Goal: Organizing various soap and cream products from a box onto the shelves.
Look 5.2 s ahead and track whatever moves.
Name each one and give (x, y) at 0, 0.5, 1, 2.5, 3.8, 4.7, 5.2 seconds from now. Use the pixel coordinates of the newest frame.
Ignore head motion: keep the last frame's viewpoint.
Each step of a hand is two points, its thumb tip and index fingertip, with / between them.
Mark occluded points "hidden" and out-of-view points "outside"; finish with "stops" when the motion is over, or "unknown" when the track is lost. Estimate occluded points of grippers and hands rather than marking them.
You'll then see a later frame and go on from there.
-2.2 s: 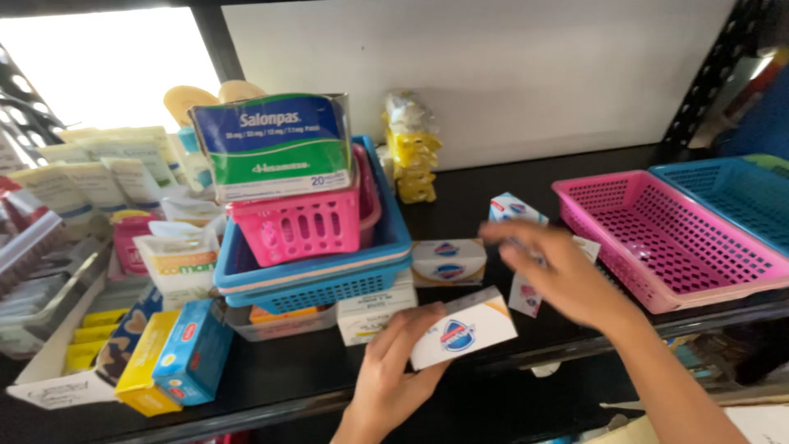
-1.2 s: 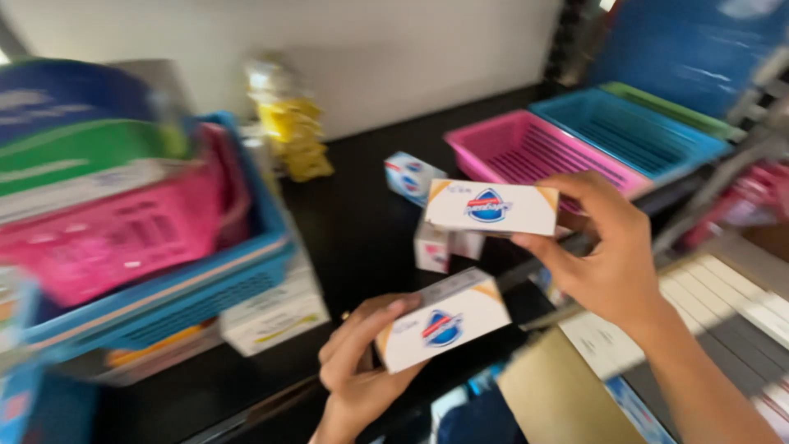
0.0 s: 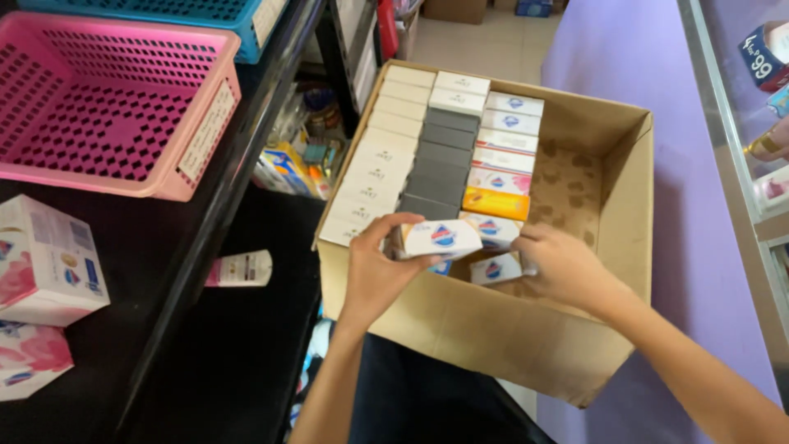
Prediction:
white Safeguard soap box with tan corners: (438, 238) (451, 238) (477, 246) (503, 262) stops
white Safeguard soap box with tan corners: (499, 268) (485, 269) (487, 280) (487, 280) hidden hidden hidden
pink and white Safeguard soap box: (31, 359) (31, 359) (31, 359) (31, 359) (31, 359) (31, 359) (9, 390)
left hand: (436, 257)/(420, 221) (450, 254)/(433, 224) (476, 263)/(458, 231) (479, 244)/(468, 244) outside outside outside
right hand: (527, 279)/(515, 255) (521, 275)/(513, 257) (529, 286)/(525, 272) (539, 252)/(542, 239) outside outside (20, 418)/outside

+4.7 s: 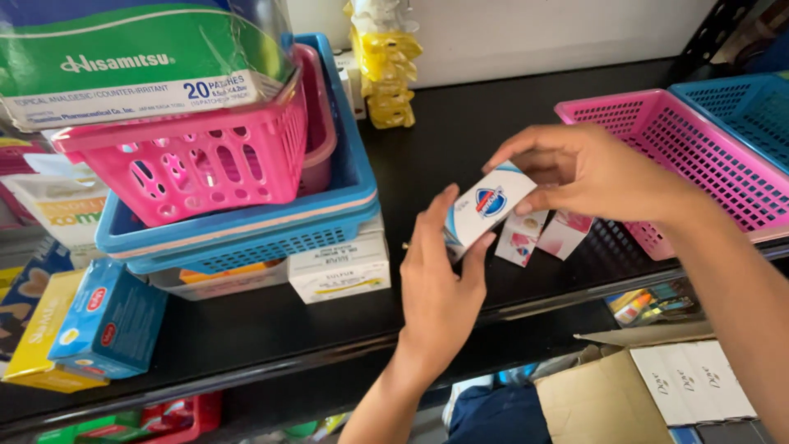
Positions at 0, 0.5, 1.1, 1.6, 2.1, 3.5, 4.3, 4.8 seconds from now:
white and blue Safeguard soap box: (488, 207) (483, 207) (492, 212) (697, 333) outside outside outside outside
pink and white Safeguard soap box: (521, 236) (514, 235) (563, 247) (783, 408) outside outside outside outside
left hand: (486, 233)/(449, 188) (481, 234)/(449, 199) (507, 240)/(484, 219) (724, 350)/(666, 308) outside outside outside outside
right hand: (522, 214)/(491, 169) (522, 255)/(512, 197) (581, 259)/(592, 214) outside outside outside outside outside

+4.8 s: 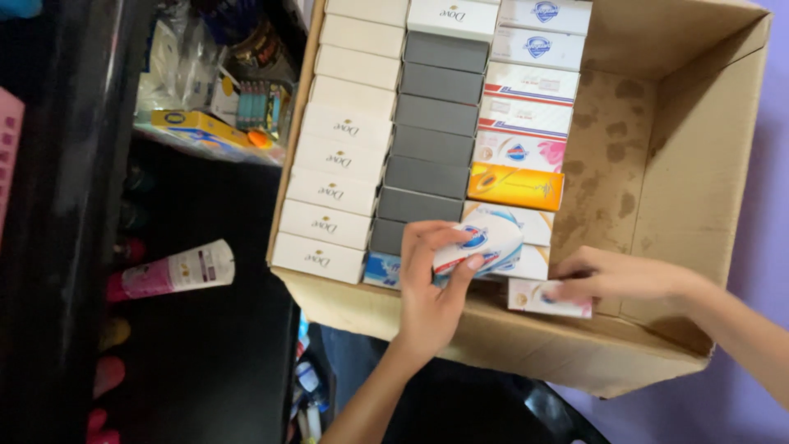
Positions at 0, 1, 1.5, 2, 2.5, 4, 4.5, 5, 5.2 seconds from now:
white and blue Safeguard soap box: (478, 247) (498, 235) (496, 235) (492, 216) (503, 217) (492, 261) (488, 264) (484, 261) (471, 267)
pink and white Safeguard soap box: (550, 297) (567, 291) (560, 278) (532, 273) (491, 263) hidden hidden hidden hidden
left hand: (476, 255)/(465, 239) (502, 262)/(503, 243) (533, 265)/(546, 235) (558, 264)/(585, 248) (499, 254)/(506, 201) (473, 276)/(476, 225) (486, 277)/(483, 203) (485, 271)/(480, 198) (456, 254)/(444, 225)
right hand: (551, 297)/(558, 293) (557, 292)/(547, 275) (552, 279)/(541, 262) (526, 267)/(509, 253) (516, 277)/(505, 257) (510, 273)/(550, 275) (521, 279)/(508, 269) (519, 274)/(510, 269) (539, 268)/(558, 257)

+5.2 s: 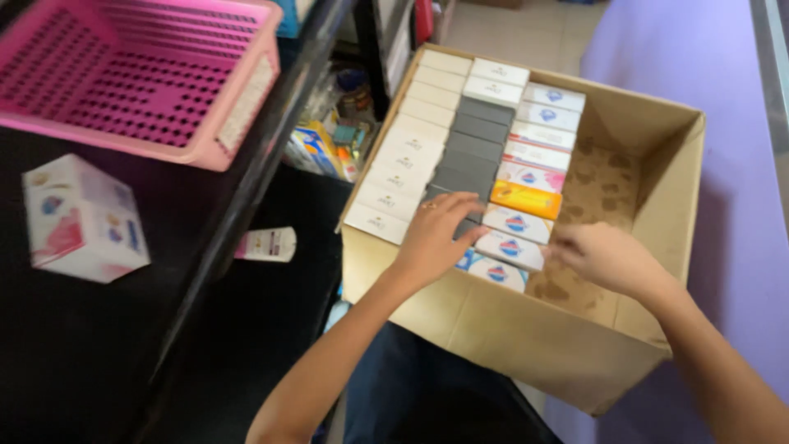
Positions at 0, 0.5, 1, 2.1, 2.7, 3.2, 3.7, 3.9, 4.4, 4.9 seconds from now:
pink and white Safeguard soap box: (84, 220) (84, 220) (47, 247) outside outside stops
left hand: (485, 232)/(478, 212) (217, 236)/(185, 219) (86, 307)/outside outside unknown
right hand: (548, 266)/(565, 265) (295, 240)/(287, 220) (47, 272)/(2, 245) outside outside outside outside outside outside outside

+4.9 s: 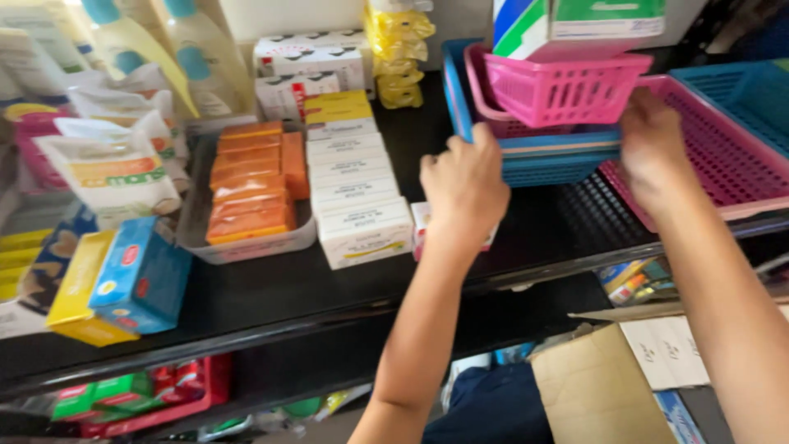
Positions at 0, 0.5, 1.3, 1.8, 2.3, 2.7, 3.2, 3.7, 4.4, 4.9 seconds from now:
pink and white Safeguard soap box: (423, 229) (423, 229) (429, 246) (453, 240) (707, 300) outside outside outside outside outside
stack of blue and pink baskets with Salonpas box: (552, 105) (567, 129) stops
white sulfur soap box with yellow stripe: (365, 236) (365, 236) (362, 250) (354, 257) (589, 337) outside outside outside outside outside
left hand: (483, 172)/(478, 146) (446, 208)/(442, 159) (327, 271)/(296, 231) (346, 284)/(315, 242) (601, 337)/(578, 274) outside outside outside outside outside
right hand: (622, 105)/(605, 89) (649, 142)/(650, 125) (422, 269)/(414, 201) (462, 259)/(465, 217) (727, 311)/(745, 280) outside outside outside outside outside

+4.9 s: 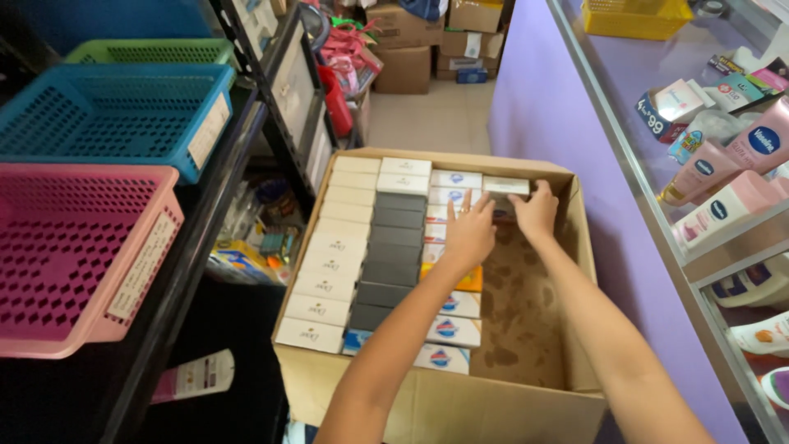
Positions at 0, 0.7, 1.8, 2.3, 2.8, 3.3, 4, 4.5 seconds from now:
left hand: (492, 229)/(491, 200) (461, 218)/(457, 190) unknown
right hand: (510, 196)/(531, 183) (529, 193)/(531, 185) outside unknown

